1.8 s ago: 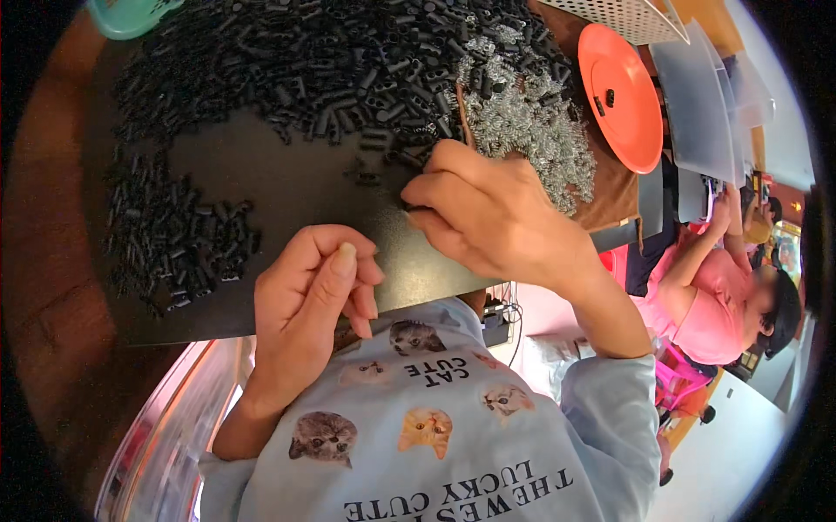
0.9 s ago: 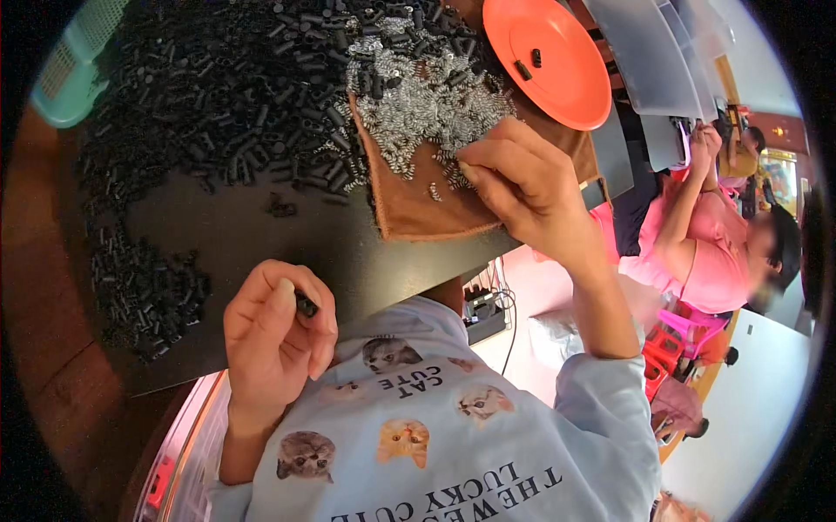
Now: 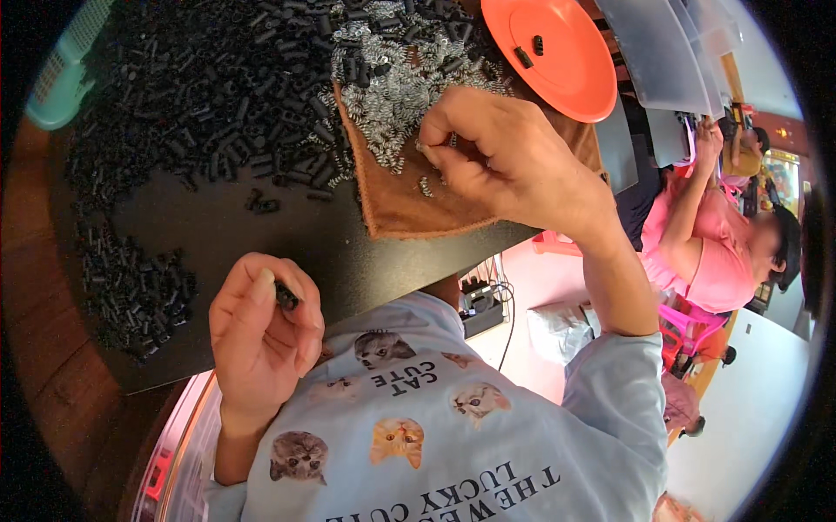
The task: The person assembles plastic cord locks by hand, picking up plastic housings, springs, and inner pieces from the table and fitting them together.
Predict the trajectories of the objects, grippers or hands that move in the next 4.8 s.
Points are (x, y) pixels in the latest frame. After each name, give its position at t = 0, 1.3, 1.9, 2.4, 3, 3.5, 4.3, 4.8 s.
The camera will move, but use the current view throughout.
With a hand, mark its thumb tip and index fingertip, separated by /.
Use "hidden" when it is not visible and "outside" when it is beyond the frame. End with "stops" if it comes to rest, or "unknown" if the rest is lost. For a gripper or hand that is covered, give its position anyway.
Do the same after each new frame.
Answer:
black cord lock housing: (285, 295) (242, 278) (271, 285) (272, 296) (258, 301) (242, 298) (255, 276) (265, 268)
small metal spring: hidden (435, 163) (268, 299) (276, 301) (263, 305) (247, 302) (261, 279) (271, 272)
left hand: (255, 270)/(290, 287) (211, 261)/(247, 273) (235, 269)/(266, 274) (234, 280)/(270, 285) (229, 287)/(262, 292) (214, 283)/(242, 292) (226, 265)/(259, 256) (231, 256)/(267, 254)
right hand: (450, 155)/(453, 141) (457, 171)/(447, 165) (306, 293)/(280, 287) (292, 311)/(296, 295) (306, 255)/(281, 238) (290, 195)/(269, 185) (301, 260)/(280, 254) (312, 275)/(288, 273)

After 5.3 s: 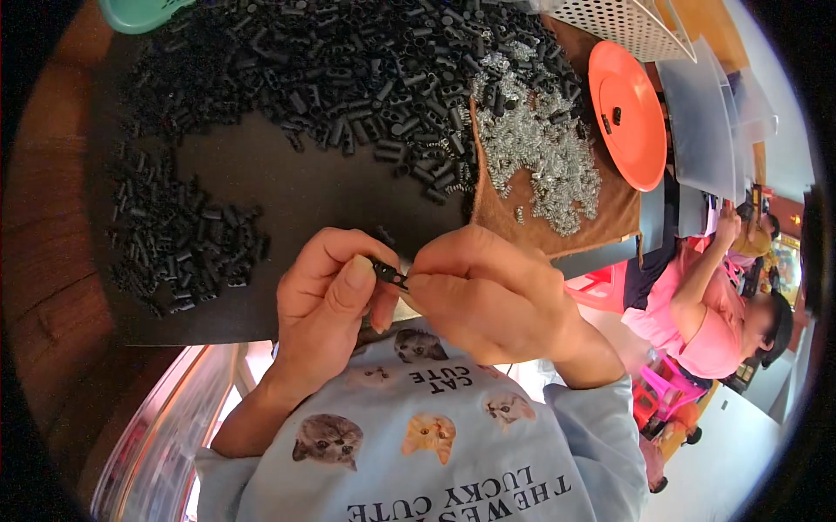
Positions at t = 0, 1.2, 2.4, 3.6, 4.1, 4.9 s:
black cord lock housing: (383, 270) (394, 334) (612, 109) (627, 80) stops
black cord lock plunger: (398, 279) (396, 356) hidden hidden hidden hidden
left hand: (355, 263)/(385, 257) (372, 313)/(372, 333) (309, 263)/(352, 309) (362, 273)/(398, 285) (388, 281)/(405, 290) (370, 274)/(393, 283)
right hand: (433, 295)/(418, 286) (398, 345)/(383, 292) (627, 123)/(633, 116) (406, 300)/(417, 279) (530, 257)/(534, 241) (525, 220)/(521, 198)

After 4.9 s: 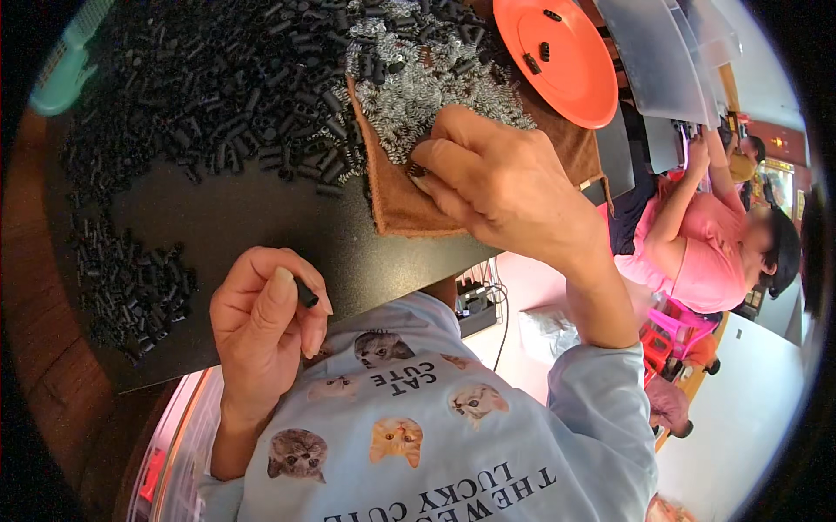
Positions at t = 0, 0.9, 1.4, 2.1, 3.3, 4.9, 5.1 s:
black cord lock housing: (304, 292) (300, 263) (302, 269) (292, 277) (267, 269) (275, 248) (287, 250)
small metal spring: (415, 171) (297, 265) hidden hidden hidden hidden hidden
left hand: (274, 271)/(305, 275) (263, 237)/(297, 243) (271, 247)/(304, 248) (261, 255)/(296, 260) (237, 252)/(271, 257) (243, 236)/(275, 238) (248, 239)/(282, 238)
right hand: (446, 182)/(434, 159) (318, 280)/(304, 253) (308, 289)/(267, 242) (297, 279)/(299, 241) (245, 191)/(236, 179) (335, 256)/(314, 250) (332, 261)/(312, 253)

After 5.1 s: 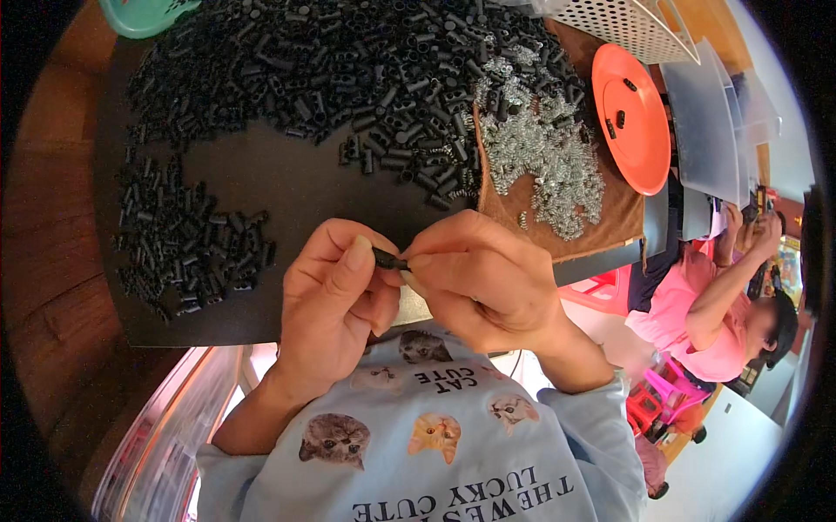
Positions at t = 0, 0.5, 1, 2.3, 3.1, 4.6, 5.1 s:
black cord lock housing: (384, 258) (383, 272) (403, 285) (406, 303) (407, 306) (416, 308) (422, 313)
black cord lock plunger: (401, 265) (405, 273) (413, 280) (409, 300) (415, 310) (422, 311) (420, 329)
left hand: (346, 238)/(378, 245) (345, 245)/(381, 251) (361, 257)/(390, 261) (373, 284)/(397, 280) (372, 282)/(395, 283) (381, 293)/(403, 292) (388, 299)/(408, 300)
right hand: (426, 277)/(421, 268) (423, 287)/(429, 279) (425, 295)/(434, 287) (425, 308)/(436, 307) (421, 323)/(435, 310) (435, 322)/(446, 322) (426, 340)/(422, 292)

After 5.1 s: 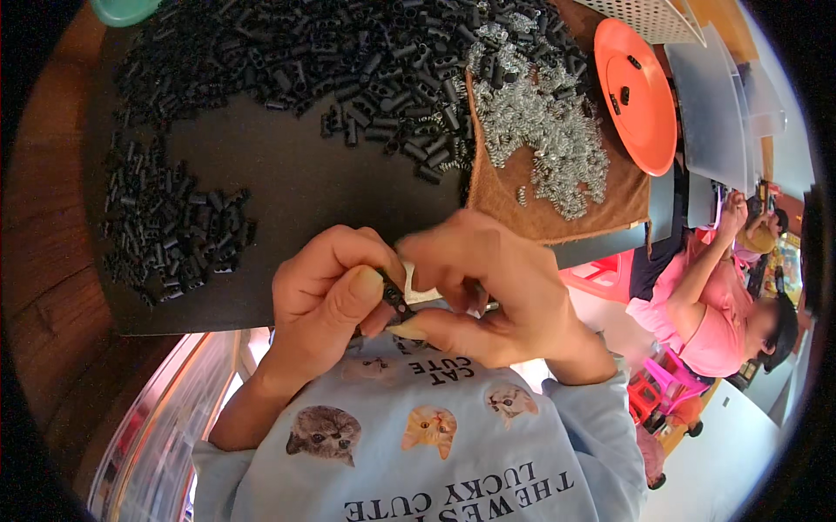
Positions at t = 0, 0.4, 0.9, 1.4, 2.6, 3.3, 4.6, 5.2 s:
black cord lock housing: (392, 294) (403, 306) (418, 309) hidden (627, 99) stops
black cord lock housing: hidden hidden hidden hidden (393, 242) (396, 253) hidden (373, 249)
left hand: (368, 280)/(393, 281) (382, 272)/(369, 306) (400, 273)/(389, 320) (339, 247)/(378, 304) (365, 221)/(398, 220) (357, 231)/(392, 248) unknown
right hand: (412, 325)/(406, 272) (399, 326)/(387, 263) (417, 306)/(460, 290) (627, 107)/(629, 105) (427, 251)/(420, 235) (433, 263)/(425, 241) (547, 184)/(541, 165) (552, 188)/(544, 174)

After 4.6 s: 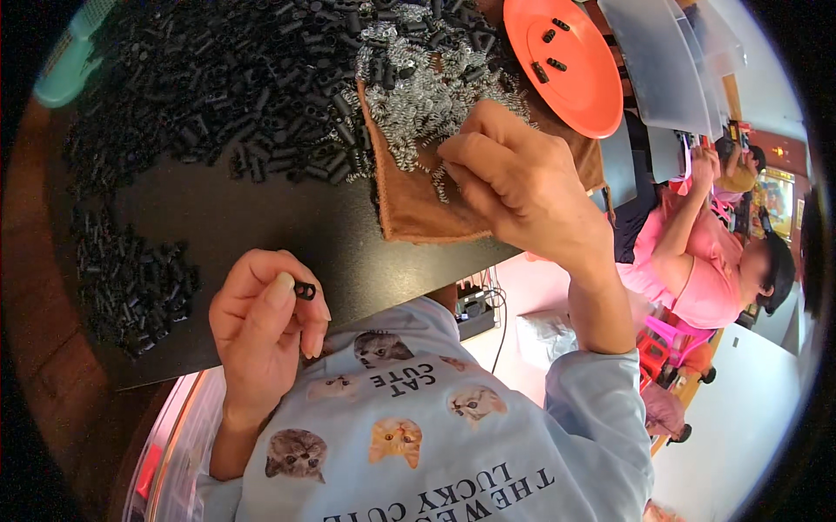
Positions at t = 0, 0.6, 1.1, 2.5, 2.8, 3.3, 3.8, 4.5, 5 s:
black cord lock housing: hidden (292, 280) (285, 273) (274, 307) (272, 307) (274, 303) (267, 282) (273, 290) (284, 296)
small metal spring: (441, 167) (440, 173) (284, 279) (280, 310) (278, 310) (279, 306) (272, 284) (278, 292) hidden
black cord lock plunger: hidden hidden hidden hidden hidden hidden (296, 261) (291, 280) (295, 300)
right hand: (473, 174)/(460, 157) (469, 180)/(452, 168) (310, 285)/(297, 275) (274, 208)/(239, 188) (262, 221)/(261, 205) (270, 222)/(271, 206) (344, 263)/(316, 254) (330, 283)/(306, 278) (335, 305)/(315, 302)

